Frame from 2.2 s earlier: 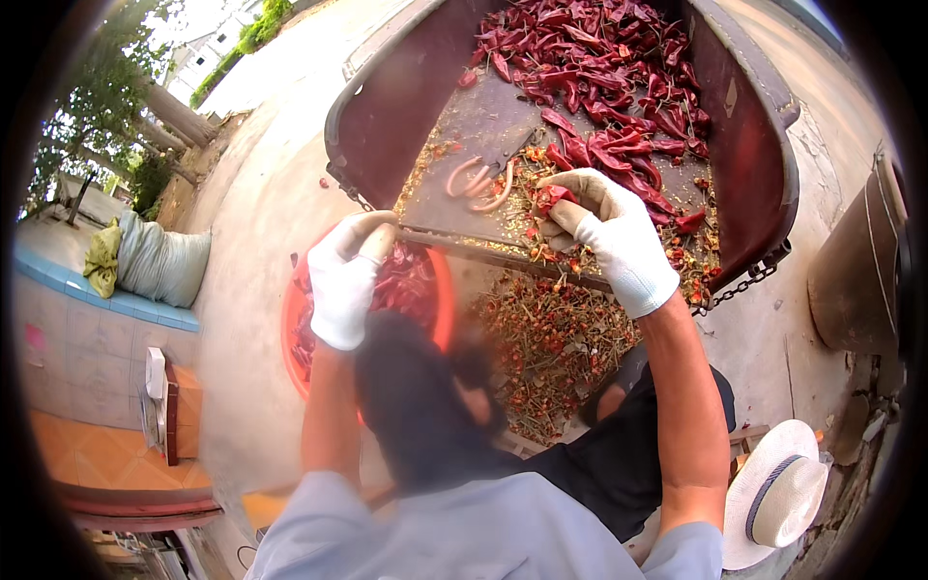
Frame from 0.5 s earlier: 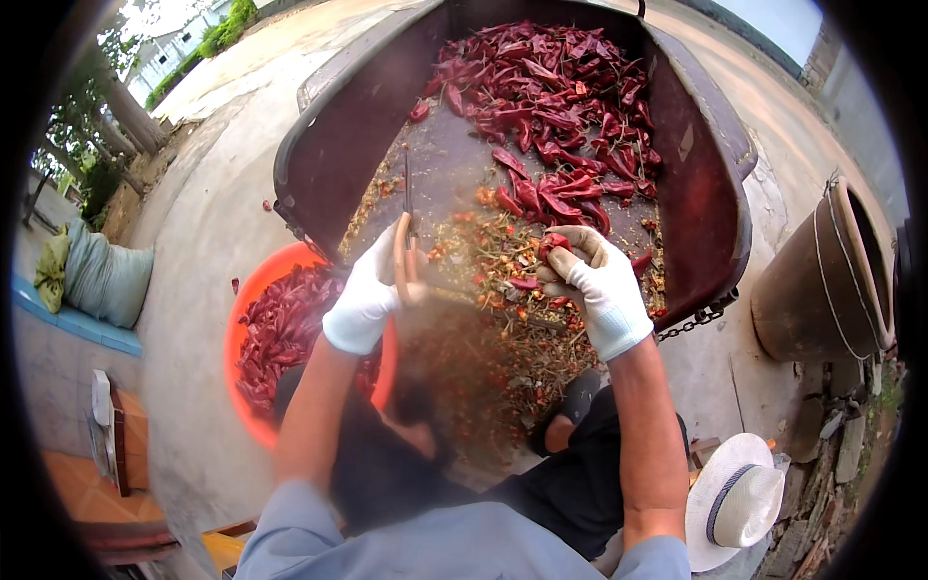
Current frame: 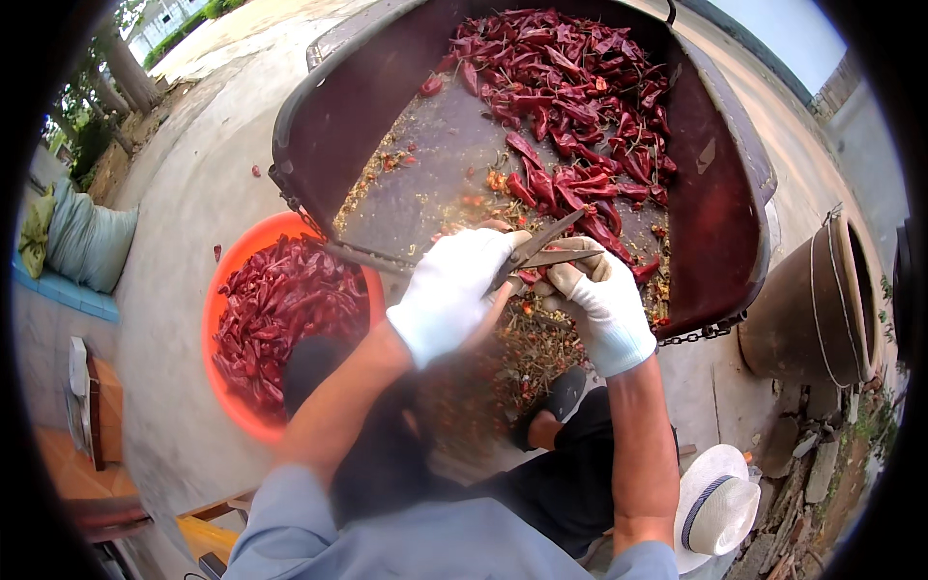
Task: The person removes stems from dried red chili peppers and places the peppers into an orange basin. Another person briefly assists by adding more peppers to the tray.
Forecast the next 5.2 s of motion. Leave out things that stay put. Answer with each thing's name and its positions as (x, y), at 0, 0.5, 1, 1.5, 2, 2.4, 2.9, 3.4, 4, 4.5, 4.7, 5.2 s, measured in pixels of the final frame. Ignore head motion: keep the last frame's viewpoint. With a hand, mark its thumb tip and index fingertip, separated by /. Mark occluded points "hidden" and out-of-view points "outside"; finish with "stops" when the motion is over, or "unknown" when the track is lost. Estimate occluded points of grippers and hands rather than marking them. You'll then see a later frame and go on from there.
pink-handled scissors: (519, 258) (524, 263) (528, 267) (435, 216) (419, 204) stops
short dried red chili: (551, 254) (557, 258) (558, 258) (559, 261) (530, 263) hidden hidden hidden hidden hidden hidden hidden
dried red chili: hidden hidden hidden hidden hidden (563, 262) (567, 296) (545, 275) (494, 249) hidden hidden hidden
curved dried red chili: (645, 271) (645, 271) (645, 271) (645, 271) (645, 271) (645, 271) (645, 271) (645, 271) (639, 262) (550, 269) (546, 270) (534, 272)
left hand: (494, 284)/(521, 232) (497, 289)/(532, 228) (501, 285)/(529, 239) (434, 209)/(425, 187) (528, 247)/(540, 240) (534, 241)/(541, 224) (502, 291)/(527, 287) (544, 295)/(546, 267) (512, 258)/(521, 226) (546, 283)/(551, 251) (530, 278)/(537, 260) (533, 281)/(531, 271)
right hand: (554, 266)/(547, 250) (563, 262)/(550, 254) (555, 262)/(556, 255) (561, 262)/(563, 252) (544, 257)/(544, 248) (581, 258)/(581, 244) (584, 291)/(571, 275) (558, 283)/(563, 274) (640, 271)/(645, 254) (559, 278)/(560, 256) (541, 276)/(558, 267) (553, 256)/(549, 255)

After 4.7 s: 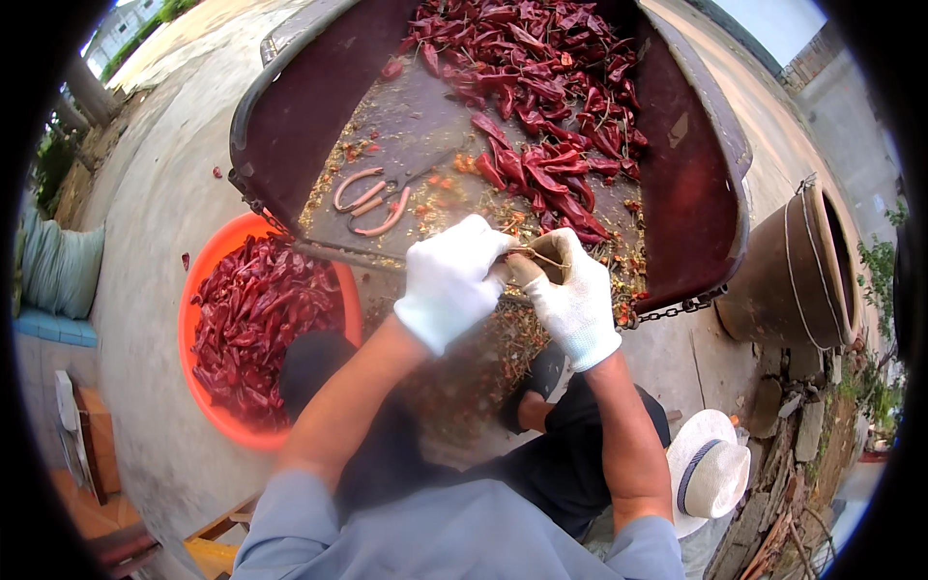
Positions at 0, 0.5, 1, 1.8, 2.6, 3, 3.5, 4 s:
curved dried red chili: (522, 254) (510, 256) (467, 238) hidden hidden hidden hidden hidden
dried red chili: hidden hidden hidden (577, 228) (491, 272) (488, 261) (445, 275) hidden
left hand: (506, 263)/(513, 244) (510, 266)/(507, 256) (464, 220)/(478, 211) (471, 215)/(481, 226) (489, 277)/(483, 268) (491, 266)/(487, 262) (450, 231)/(460, 221) (477, 223)/(475, 209)
right hand: (517, 260)/(534, 250) (529, 240)/(524, 238) (579, 211)/(569, 209) (584, 215)/(593, 210) (500, 262)/(514, 268) (526, 221)/(515, 252) (517, 210)/(536, 196) (511, 254)/(510, 241)

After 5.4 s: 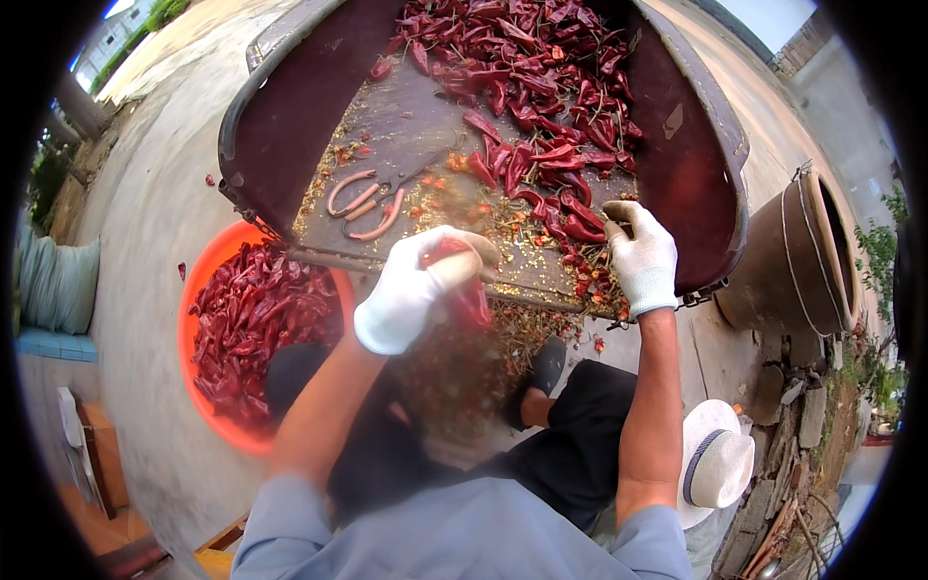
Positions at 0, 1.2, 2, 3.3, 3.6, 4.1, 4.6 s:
dried red chili: hidden hidden hidden (488, 253) (488, 251) (473, 251) (398, 234)
left hand: (477, 261)/(484, 260) (470, 275)/(482, 257) (475, 257)/(470, 251) (488, 265)/(486, 223) (477, 265)/(484, 234) (467, 279)/(475, 267) (403, 245)/(397, 231)
right hand: (606, 225)/(605, 207) (493, 267)/(509, 265) (598, 206)/(575, 219) (515, 256)/(505, 243) (504, 257)/(499, 244) (491, 268)/(503, 274) (578, 210)/(572, 210)

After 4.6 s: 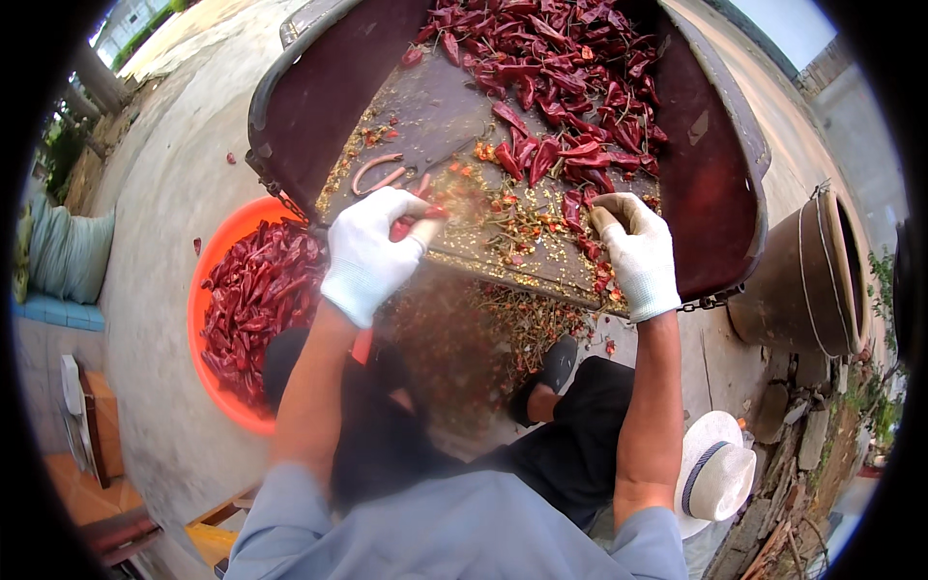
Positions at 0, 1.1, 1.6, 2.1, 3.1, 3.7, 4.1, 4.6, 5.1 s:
dried red chili: hidden (562, 206) (536, 255) (503, 279) hidden hidden hidden hidden hidden
long-stemmed dried red chili: hidden hidden hidden hidden (579, 208) (511, 254) (505, 256) (470, 230) hidden
left hand: (425, 227)/(420, 213) (485, 229)/(484, 219) (548, 251)/(538, 255) (528, 271)/(522, 278) (516, 225)/(520, 222) (506, 260)/(509, 248) (517, 268)/(517, 261) (495, 237)/(499, 226) (518, 215)/(528, 217)
right hand: (599, 206)/(594, 205) (562, 227)/(572, 225) (557, 240)/(557, 216) (532, 247)/(527, 231) (587, 214)/(586, 211) (521, 253)/(530, 248) (588, 200)/(576, 205) (603, 197)/(609, 183) (553, 244)/(544, 231)

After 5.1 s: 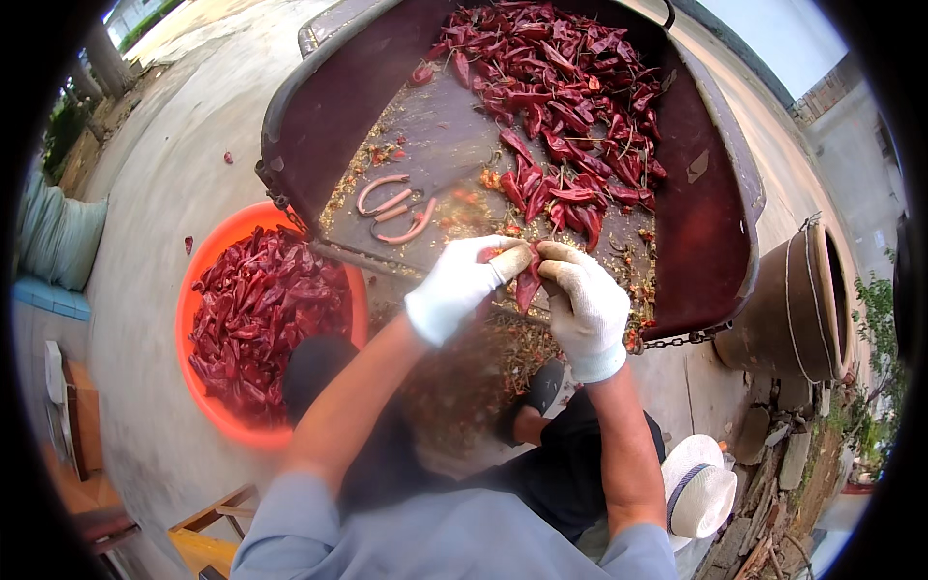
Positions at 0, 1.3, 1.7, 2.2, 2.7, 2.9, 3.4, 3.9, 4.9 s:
dried red chili: (526, 280) (474, 276) (462, 259) hidden hidden hidden hidden hidden hidden
dried red chili: hidden hidden hidden (515, 259) (498, 290) (488, 289) (481, 283) (441, 246) hidden
left hand: (524, 248)/(532, 249) (482, 250)/(491, 243) (497, 258)/(500, 245) (529, 270)/(520, 247) (498, 295)/(502, 277) (494, 295)/(491, 279) (503, 294)/(491, 276) (467, 245)/(471, 235) (518, 272)/(516, 249)
right hand: (555, 277)/(549, 265) (599, 219)/(602, 220) (588, 232)/(604, 226) (521, 286)/(527, 278) (512, 281)/(523, 286) (504, 282)/(516, 278) (502, 268)/(514, 269) (570, 265)/(562, 248) (524, 276)/(532, 265)

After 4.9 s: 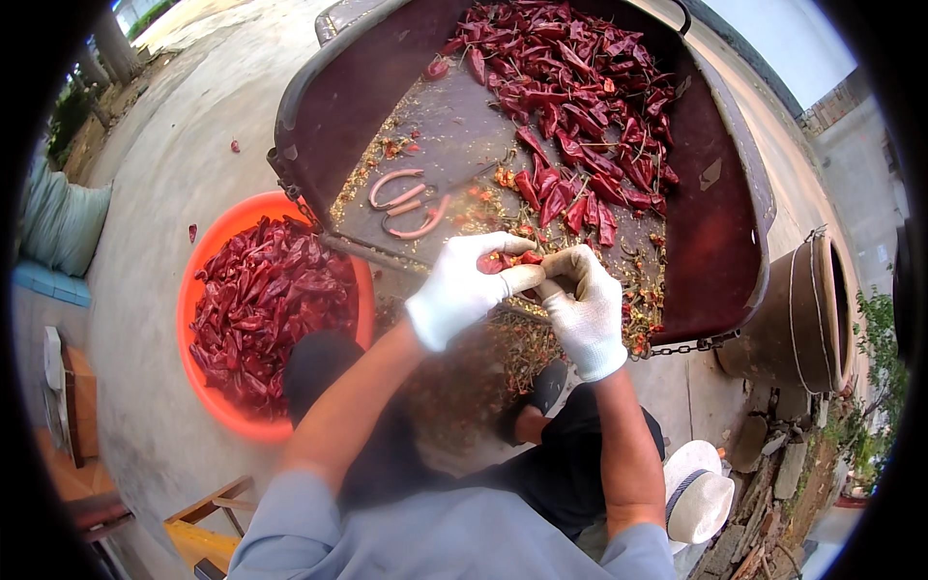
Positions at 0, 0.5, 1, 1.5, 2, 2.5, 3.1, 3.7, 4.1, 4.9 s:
dried red chili: (522, 261) (502, 287) (488, 271) hidden hidden hidden hidden hidden hidden hidden
dried red chili: hidden hidden hidden (581, 212) (534, 277) (488, 265) hidden hidden hidden hidden
dried red chili: hidden hidden hidden hidden hidden (590, 220) (532, 274) (497, 271) hidden hidden
long dried red chili: hidden hidden hidden hidden (610, 223) (610, 223) (610, 223) (612, 218) (580, 236) (481, 242)
left hand: (535, 273)/(532, 251) (508, 288)/(515, 276) (502, 273)/(504, 266) (507, 273)/(507, 250) (537, 295)/(533, 259) (514, 273)/(517, 254) (540, 293)/(541, 246) (517, 280)/(521, 274) (529, 286)/(542, 239) (496, 263)/(500, 246)
right hand: (539, 277)/(547, 267) (527, 277)/(530, 276) (596, 224)/(592, 215) (573, 220)/(580, 215) (561, 276)/(551, 272) (580, 237)/(601, 233) (549, 262)/(547, 267) (611, 231)/(625, 223) (594, 246)/(594, 246) (550, 192)/(556, 189)

